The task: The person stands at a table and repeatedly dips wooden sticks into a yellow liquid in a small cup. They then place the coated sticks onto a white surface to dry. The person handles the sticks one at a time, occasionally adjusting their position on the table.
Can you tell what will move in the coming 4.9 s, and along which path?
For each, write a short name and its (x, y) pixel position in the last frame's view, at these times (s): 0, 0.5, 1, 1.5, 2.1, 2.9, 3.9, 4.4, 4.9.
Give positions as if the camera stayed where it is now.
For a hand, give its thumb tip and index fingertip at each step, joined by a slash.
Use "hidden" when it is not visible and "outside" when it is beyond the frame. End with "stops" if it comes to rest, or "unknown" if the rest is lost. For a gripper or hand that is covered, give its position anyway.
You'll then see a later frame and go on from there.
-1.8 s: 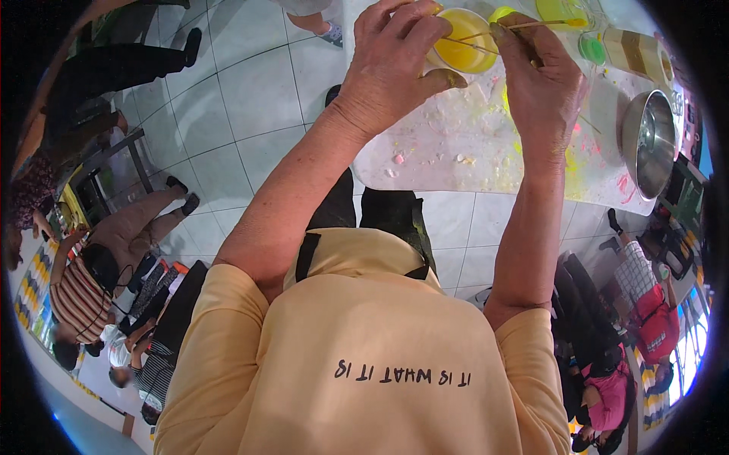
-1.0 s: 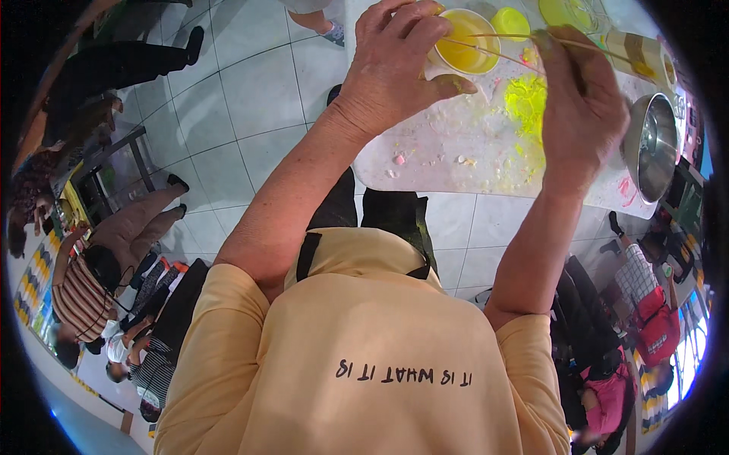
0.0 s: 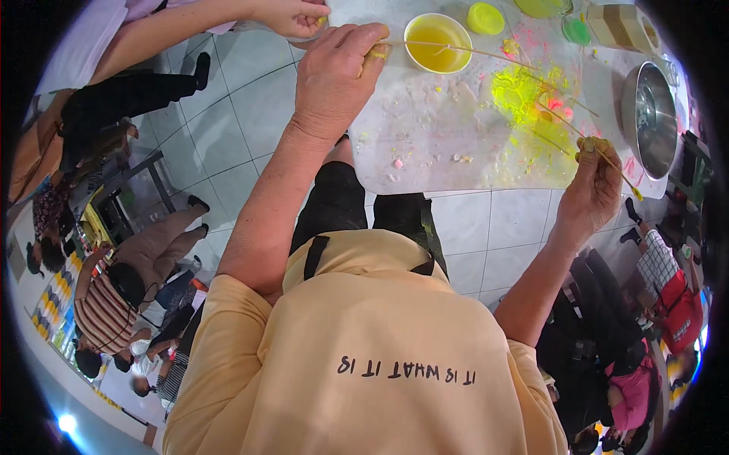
wooden stick with yellow tip: (592, 143) (593, 162) (599, 189) (543, 116) (513, 84) (509, 82) (606, 295) (647, 225) (598, 133)
left hand: (380, 51)/(382, 34) (378, 46)/(375, 26) (369, 42)/(381, 16) (371, 46)/(390, 23) (371, 45)/(396, 22) (374, 46)/(398, 20) (297, 194)/(303, 184) (296, 186)/(301, 177) (295, 174)/(299, 164)
right hand: (588, 147)/(593, 139) (582, 156)/(589, 150) (579, 176)/(588, 162) (509, 107)/(520, 93) (484, 82)/(491, 63) (488, 85)/(495, 67) (566, 229)/(576, 221) (619, 190)/(620, 180) (603, 136)/(600, 128)

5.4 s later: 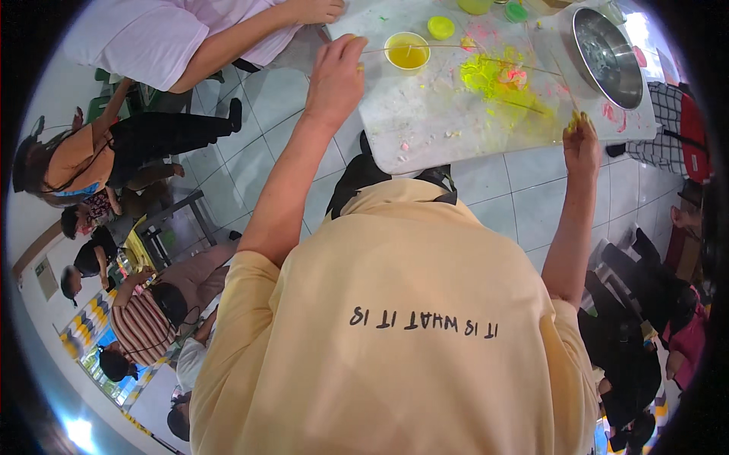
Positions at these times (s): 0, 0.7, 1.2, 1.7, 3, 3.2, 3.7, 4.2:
left hand: (358, 66)/(363, 42) (368, 60)/(375, 50) (367, 56)/(374, 52) (364, 51)/(373, 47) (364, 59)/(370, 53) stops
right hand: (584, 120)/(579, 116) (461, 225)/(462, 217) (463, 197)/(462, 200) (463, 184)/(465, 183) (465, 48)/(467, 31) (464, 51)/(461, 29) (458, 44)/(455, 34) (459, 47)/(458, 35)

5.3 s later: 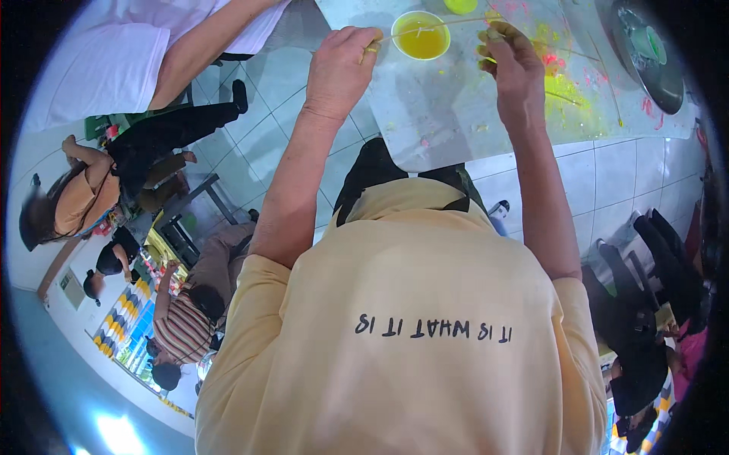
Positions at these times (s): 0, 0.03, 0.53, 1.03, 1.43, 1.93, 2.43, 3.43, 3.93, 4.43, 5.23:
left hand: (373, 48)/(377, 34) (374, 47)/(378, 34) (376, 49)/(383, 36) (379, 52)/(386, 39) (380, 54)/(386, 36) (345, 72)/(337, 45) (345, 174)/(344, 157) (385, 162)/(392, 140) (417, 162)/(420, 141) (531, 179)/(558, 163) (376, 153)/(376, 132)
right hand: (495, 37)/(491, 28) (494, 34)/(488, 25) (489, 25)/(485, 17) (486, 21)/(482, 15) (487, 22)/(483, 17) (513, 99)/(508, 86) (510, 171)/(510, 169) (531, 178)/(518, 181) (520, 163)/(514, 162) (512, 153)/(486, 129) (523, 170)/(518, 160)

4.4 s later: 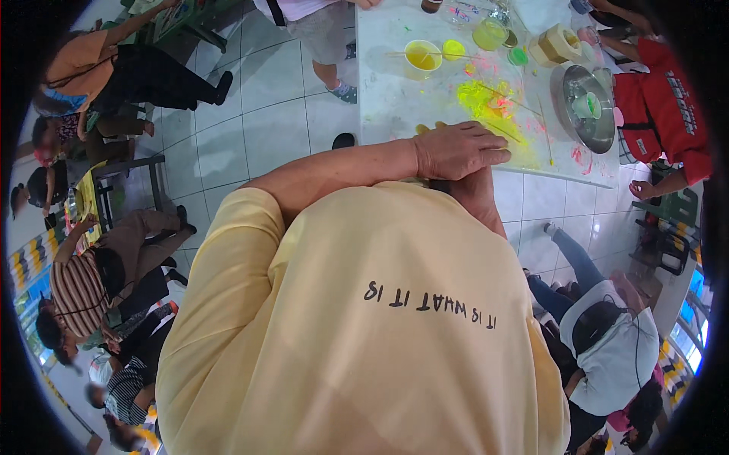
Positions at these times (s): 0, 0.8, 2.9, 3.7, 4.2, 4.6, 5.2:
left hand: (479, 167)/(502, 155) (348, 140)/(354, 125) unknown
right hand: (467, 146)/(449, 129) (467, 182)/(462, 178) unknown

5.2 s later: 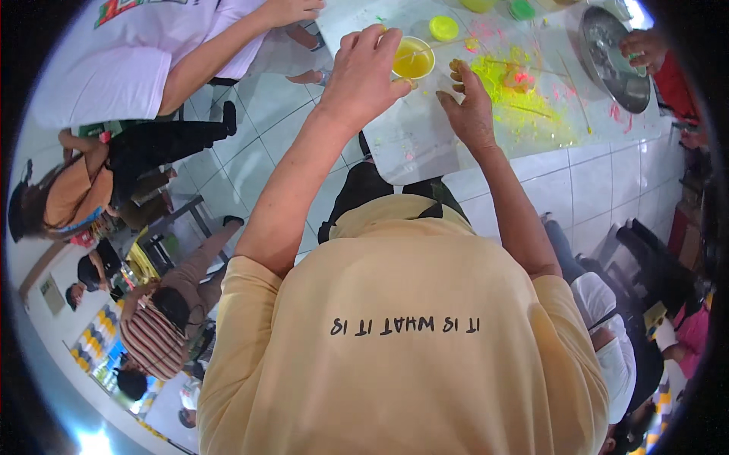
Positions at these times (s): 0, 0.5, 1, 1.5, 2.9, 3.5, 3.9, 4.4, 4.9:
wooden stick with white wick: (417, 51) (414, 46) (416, 47) (419, 48) (421, 61) (416, 81) (413, 69) stops
left hand: (404, 82)/(396, 32) (409, 81)/(413, 34) (405, 79)/(420, 36) (390, 73)/(424, 40) (397, 72)/(437, 42) (383, 65)/(446, 58) (355, 47)/outside (328, 147)/(338, 107) (355, 85)/(354, 61)
right hand: (439, 94)/(453, 63) (443, 116)/(453, 92) (444, 126)/(452, 104) (442, 124)/(448, 103) (443, 121)/(449, 100) (441, 122)/(445, 102) (443, 127)/(444, 109) (468, 167)/(468, 148) (442, 125)/(451, 105)

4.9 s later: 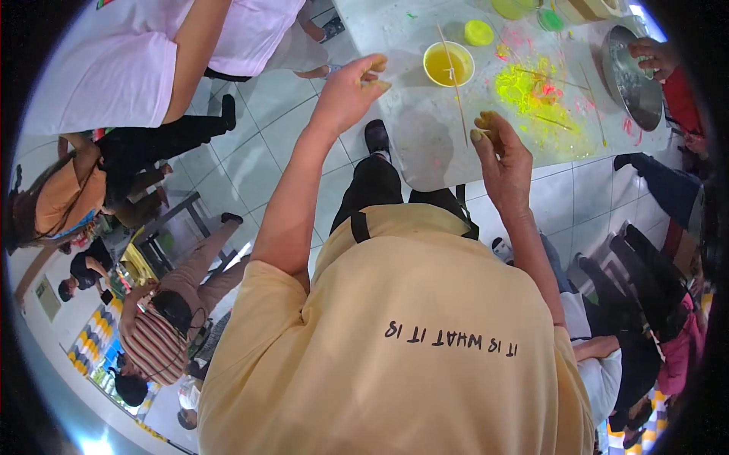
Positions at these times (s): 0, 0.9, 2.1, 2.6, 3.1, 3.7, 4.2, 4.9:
wooden stick with yellow tip: (595, 104) (595, 104) (595, 104) (595, 104) (595, 104) (595, 104) (584, 93) (571, 77)
left hand: (384, 87)/(383, 61) (417, 93)/(424, 57) (403, 108)/(410, 73) (355, 163)/(356, 149) (317, 163)/(319, 159) (349, 143)/(357, 119) (354, 172)/(357, 148) (368, 184)/(369, 161)
right hand: (475, 137)/(485, 117) (463, 123)/(473, 100) (471, 114)/(482, 95) (503, 142)/(505, 141) (502, 149)/(503, 138) (554, 102)/(563, 85) (592, 115)/(596, 113) (573, 91)/(576, 80)

